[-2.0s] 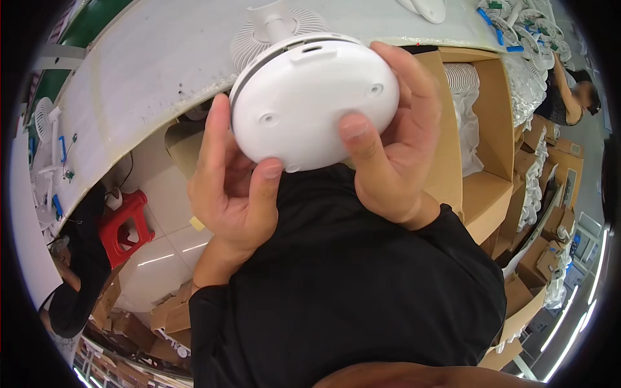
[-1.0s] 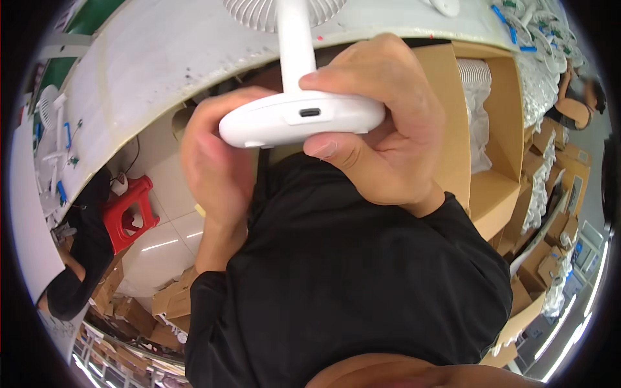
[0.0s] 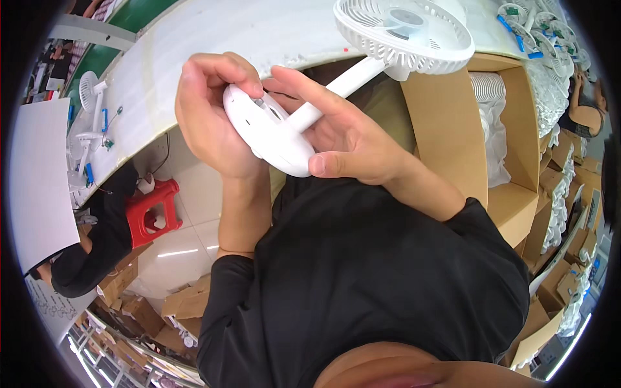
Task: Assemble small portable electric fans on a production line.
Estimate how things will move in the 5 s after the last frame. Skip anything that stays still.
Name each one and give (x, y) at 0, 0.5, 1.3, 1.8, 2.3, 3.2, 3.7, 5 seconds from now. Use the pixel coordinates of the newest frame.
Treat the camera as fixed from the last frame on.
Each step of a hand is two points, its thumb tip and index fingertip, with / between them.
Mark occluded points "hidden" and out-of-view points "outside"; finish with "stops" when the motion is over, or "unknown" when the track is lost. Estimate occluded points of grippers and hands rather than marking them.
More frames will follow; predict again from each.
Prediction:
white portable fan: (340, 89) (333, 78) (365, 83) (358, 114) (364, 113) outside stops
white portable fan: hidden hidden hidden hidden outside outside outside (242, 87)
blue cylindrical battery: hidden hidden hidden hidden outside outside outside (297, 134)
left hand: (188, 74)/(241, 85) (221, 88)/(264, 112) (213, 56)/(284, 90) (212, 120)/(283, 91) (238, 121)/(268, 107) (267, 57)/(254, 45) (253, 54)/(245, 43) (247, 81)/(243, 73)
right hand: (307, 164)/(275, 78) (285, 166)/(256, 87) (301, 191)/(285, 57) (309, 205)/(288, 86) (304, 192)/(278, 116) outside outside (333, 46)/(317, 25)

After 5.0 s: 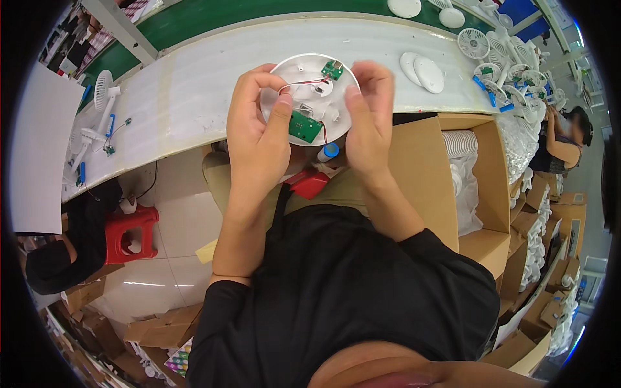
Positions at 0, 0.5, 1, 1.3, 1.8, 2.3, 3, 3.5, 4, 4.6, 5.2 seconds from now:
white portable fan: (310, 99) (328, 83) (347, 82) (359, 53) (380, 45) (376, 53) (366, 39) (373, 37) (359, 49) (354, 41) (313, 21)
white round base cover: (429, 74) (429, 74) (429, 74) (429, 74) (429, 74) (429, 74) (429, 74) (429, 74) (426, 45) (361, 69) (310, 60)
blue cylindrical battery: (329, 152) (348, 139) (357, 139) (379, 107) (400, 116) (380, 65) (350, 50) (346, 50) (343, 62) hidden hidden
left hand: (294, 104)/(292, 96) (307, 84)/(305, 66) (310, 94)/(318, 79) (311, 61)/(320, 51) (337, 48)/(342, 40) (326, 63)/(335, 54) (328, 53)/(320, 39) (322, 54)/(321, 43) (306, 68)/(309, 53) (302, 90)/(283, 60) (273, 83)/(251, 51)
right hand: (361, 86)/(348, 70) (328, 79)/(331, 49) (340, 81)/(339, 61) (373, 26)/(376, 7) (409, 110)/(399, 84) (399, 73)/(394, 57) (369, 68)/(363, 48) (439, 38)/(441, 36) (422, 52)/(433, 46) (380, 74)/(385, 42) (329, 63)/(346, 24)

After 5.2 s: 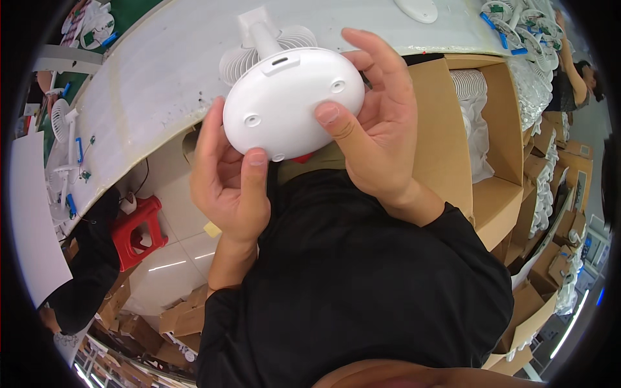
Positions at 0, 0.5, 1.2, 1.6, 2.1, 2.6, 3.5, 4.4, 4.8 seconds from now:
white portable fan: (277, 68) (239, 61) (222, 41) (326, 148) (356, 181) (365, 175) (386, 196) (323, 26) outside
white round base cover: (293, 105) (269, 107) (209, 103) hidden hidden hidden hidden hidden hidden
left hand: (255, 147)/(219, 106) (243, 131)/(227, 103) (163, 77)/(199, 81) (231, 209)/(268, 179) (219, 231)/(279, 208) (229, 236)/(287, 218) (228, 220)/(302, 210) (269, 115)/(273, 111) (303, 128)/(306, 128)
right hand: (317, 114)/(333, 44) (275, 121)/(260, 70) (237, 104)/(219, 60) (303, 212)/(250, 134) (308, 234)/(267, 152) (312, 243)/(265, 156) (334, 262)/(292, 148) (336, 78)/(322, 57) (336, 9)/outside

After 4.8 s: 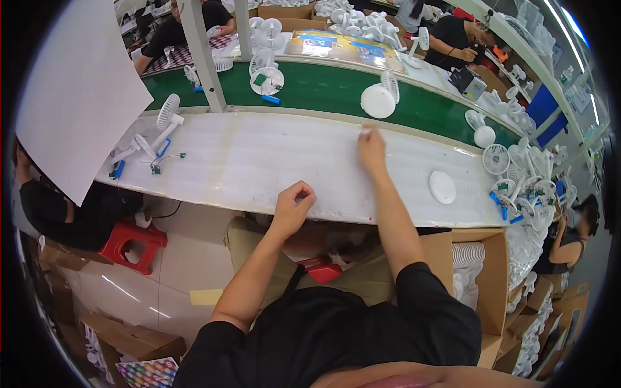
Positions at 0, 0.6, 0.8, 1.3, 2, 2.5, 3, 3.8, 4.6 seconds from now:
white portable fan: (266, 77) (268, 75) (277, 74) (318, 165) (321, 209) (338, 197) (325, 192) (350, 143) (370, 157)
blue cylindrical battery: (271, 99) (271, 99) (294, 96) (318, 218) (324, 239) (338, 233) (323, 231) (358, 185) (396, 148)
left hand: (311, 198)/(313, 199) (260, 77)/(254, 73) (275, 75)/(269, 72) (295, 164)/(295, 154) (315, 188)/(309, 173) (320, 186)/(319, 170) (304, 181)/(304, 168) (290, 160)/(296, 147) (321, 160)/(326, 138)
right hand: (369, 132)/(369, 122) (347, 142)/(344, 143) (346, 138)/(343, 140) (360, 152)/(349, 147) (352, 205)/(348, 194) (336, 182)/(334, 175) (331, 180)/(332, 168) (358, 195)/(358, 194) (378, 168)/(382, 144)

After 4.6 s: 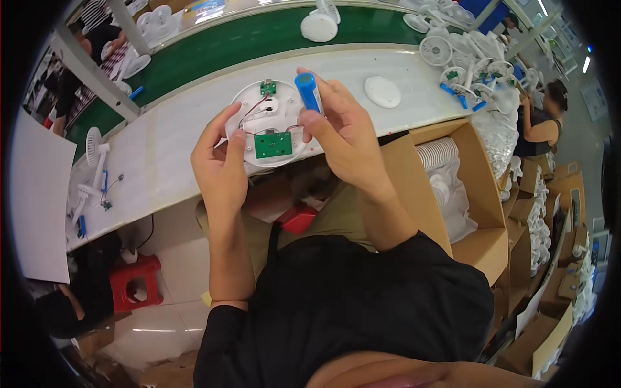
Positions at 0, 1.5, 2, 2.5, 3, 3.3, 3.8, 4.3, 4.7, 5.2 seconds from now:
white portable fan: (270, 124) (244, 110) (241, 129) (258, 143) (282, 147) (303, 140) (282, 167) (345, 134) (308, 145) (296, 168)
white round base cover: (382, 91) (382, 91) (378, 92) (310, 146) (296, 163) (314, 166) (297, 203) (341, 178) (303, 175) (263, 205)
blue cylindrical battery: (310, 94) (240, 110) (234, 131) (255, 152) hidden hidden hidden hidden hidden hidden
left hand: (240, 138)/(237, 111) (222, 130)/(218, 107) (210, 148)/(209, 125) (240, 171)/(218, 140) (264, 201)/(234, 164) (289, 199)/(250, 159) (273, 227)/(252, 192) (315, 184)/(309, 154) (255, 159)/(288, 158) (192, 172)/(223, 165)
right hand: (303, 121)/(299, 93) (285, 109)/(272, 83) (379, 88)/(388, 75) (329, 142)/(335, 106) (311, 160)/(314, 123) (330, 172)/(335, 125) (297, 213)/(281, 165) (337, 191)/(339, 161) (299, 181)/(296, 160) (295, 215)/(273, 156)

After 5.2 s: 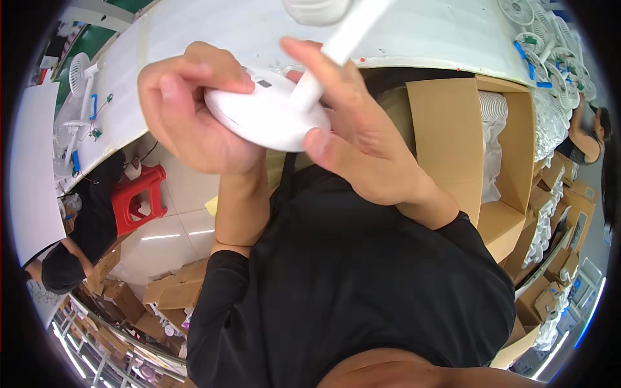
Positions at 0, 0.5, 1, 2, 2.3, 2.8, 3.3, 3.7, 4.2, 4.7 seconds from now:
white portable fan: (310, 82) (210, 149) (238, 105) (369, 114) (349, 139) (338, 179) (281, 164) (295, 142) (324, 1) outside
white round base cover: (257, 128) (118, 255) (176, 216) (298, 150) (287, 167) (272, 190) (244, 206) (243, 180) hidden hidden
left hand: (162, 86)/(205, 73) (87, 188)/(129, 158) (138, 137)/(178, 125) (245, 81)/(301, 92) (227, 184)/(293, 152) (256, 115)/(298, 124) (231, 172)/(256, 164) (178, 170)/(182, 138) (243, 71)/(243, 63) (258, 77)/(260, 72)
right hand: (300, 144)/(281, 63) (197, 215)/(173, 129) (211, 166)/(198, 103) (315, 188)/(308, 72) (303, 219)/(285, 79) (293, 232)/(273, 167) (270, 212)/(229, 152) (272, 202)/(232, 164) (310, 63)/(303, 38) outside

